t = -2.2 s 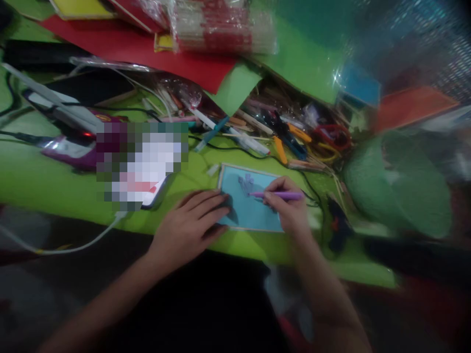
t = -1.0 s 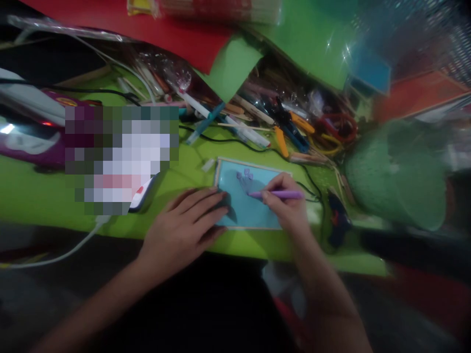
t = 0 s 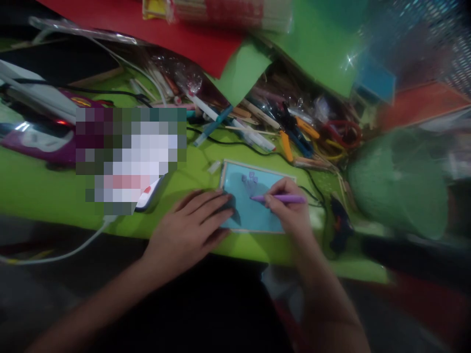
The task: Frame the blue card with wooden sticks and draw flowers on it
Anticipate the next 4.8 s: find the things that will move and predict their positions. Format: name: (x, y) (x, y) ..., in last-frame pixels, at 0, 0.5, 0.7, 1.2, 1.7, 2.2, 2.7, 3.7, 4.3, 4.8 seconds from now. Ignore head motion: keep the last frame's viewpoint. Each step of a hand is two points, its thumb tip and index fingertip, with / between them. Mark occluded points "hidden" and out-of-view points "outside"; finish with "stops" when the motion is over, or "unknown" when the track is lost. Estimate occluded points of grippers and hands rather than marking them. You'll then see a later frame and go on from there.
purple pen: (280, 198) (274, 198) (270, 197) (261, 194) (265, 188) (266, 189) (260, 190) (264, 193) (271, 195) (278, 196)
right hand: (265, 196)/(270, 199) (259, 196)/(265, 198) (255, 196)/(261, 197) (244, 194)/(250, 192) (250, 188)/(256, 185) (255, 188)/(261, 187) (248, 190)/(255, 189) (252, 191)/(258, 192) (260, 194)/(265, 197) (266, 195)/(272, 198)

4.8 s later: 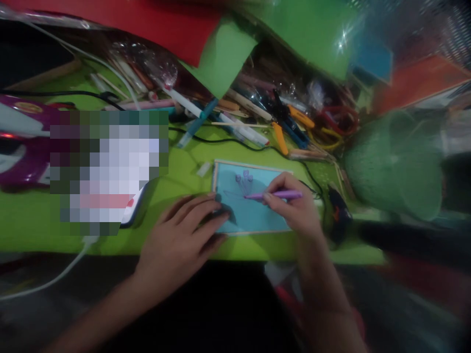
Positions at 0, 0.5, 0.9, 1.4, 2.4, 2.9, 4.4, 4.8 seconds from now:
purple pen: (274, 195) (276, 196) (278, 195) (283, 197) (283, 197) (292, 195) (296, 192) (294, 192)
right hand: (262, 195)/(268, 197) (264, 195)/(270, 197) (268, 195)/(273, 196) (270, 196)/(276, 196) (272, 196)/(276, 198) (279, 192)/(284, 196) (284, 187)/(287, 191) (281, 189)/(285, 193)

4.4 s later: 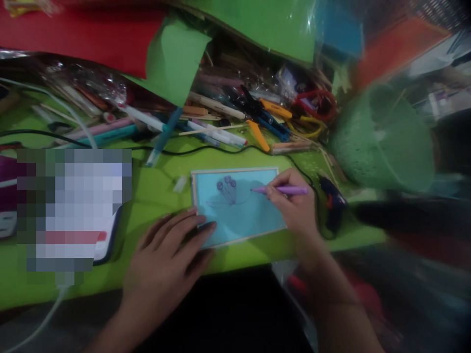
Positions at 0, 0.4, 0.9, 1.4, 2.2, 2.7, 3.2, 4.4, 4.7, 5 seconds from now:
purple pen: (280, 190) (278, 191) (275, 197) (268, 201) (265, 202) (285, 190) (295, 183) (337, 218) (329, 225) (331, 226)
left hand: (204, 242)/(214, 228) (205, 241)/(213, 227) (207, 241)/(215, 227) (205, 242)/(214, 228) (207, 242)/(214, 229) (206, 242)/(215, 229) (205, 242)/(214, 228) (264, 245)/(268, 214) (268, 240)/(270, 208) (266, 235)/(271, 202)
right hand: (267, 187)/(271, 191) (265, 190)/(269, 194) (261, 195)/(265, 199) (255, 201)/(258, 204) (250, 202)/(255, 205) (274, 187)/(278, 188) (286, 179)/(285, 176) (334, 218)/(331, 213) (330, 226)/(325, 223) (332, 227)/(326, 225)

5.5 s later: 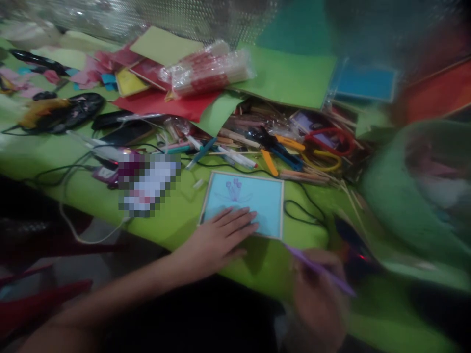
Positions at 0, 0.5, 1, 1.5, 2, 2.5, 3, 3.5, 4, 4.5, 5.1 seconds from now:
purple pen: (319, 269) (319, 269) (318, 269) (318, 270) (317, 269) (315, 261) (308, 255) (252, 207) stops
left hand: (245, 248)/(258, 227) (193, 183)/(203, 177) (196, 170)/(207, 159) (199, 171)/(208, 161) (203, 209)/(213, 203) (209, 228)/(218, 227) (207, 230)/(216, 228) (207, 234)/(216, 227) stops
right hand: (321, 269)/(313, 263) (319, 271)/(312, 265) (320, 272)/(311, 264) (322, 271)/(314, 263) (318, 270)/(310, 263) (318, 264)/(310, 258) (311, 256)/(305, 249) (241, 202)/(247, 203) stops

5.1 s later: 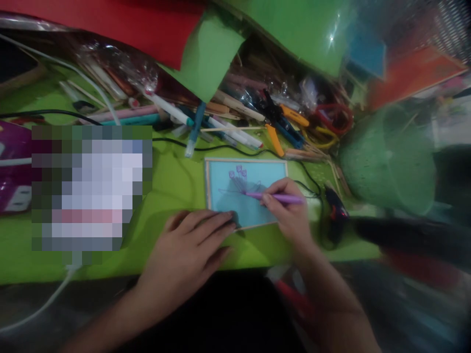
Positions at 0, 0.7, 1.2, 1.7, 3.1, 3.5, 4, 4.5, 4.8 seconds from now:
purple pen: (275, 197) (274, 196) (274, 196) (275, 196) (311, 201) (327, 198) (328, 198) (322, 199) (318, 194)
blue card framed with wooden sticks: (247, 194) (247, 194) (247, 194) (247, 194) (245, 194) (244, 194) (243, 191) (227, 200) (227, 200)
left hand: (228, 240)/(236, 226) (228, 239)/(236, 226) (228, 239)/(238, 226) (228, 240)/(237, 227) (223, 231)/(229, 226) (233, 250)/(248, 233) (251, 258)/(262, 226) (242, 259)/(252, 230) (250, 254)/(260, 221)
right hand: (263, 195)/(267, 197) (262, 193)/(266, 196) (264, 193)/(268, 196) (264, 194)/(268, 196) (301, 195)/(295, 183) (330, 192)/(314, 184) (335, 191)/(314, 186) (326, 192)/(311, 187) (312, 187)/(304, 187)

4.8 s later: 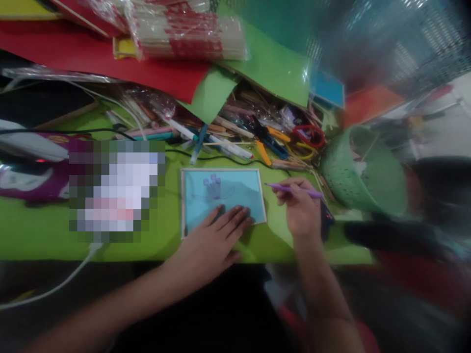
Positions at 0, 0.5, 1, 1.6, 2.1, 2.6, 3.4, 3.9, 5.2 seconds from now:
purple pen: (294, 190) (264, 179) (263, 180) (262, 179) (263, 181) (263, 179) (265, 178) (265, 178) (269, 176)
right hand: (289, 185)/(283, 185) (252, 178)/(256, 178) (253, 178)/(257, 180) (252, 178)/(255, 180) (253, 180)/(256, 181) (255, 179)/(258, 181) (255, 177)/(259, 179) stops

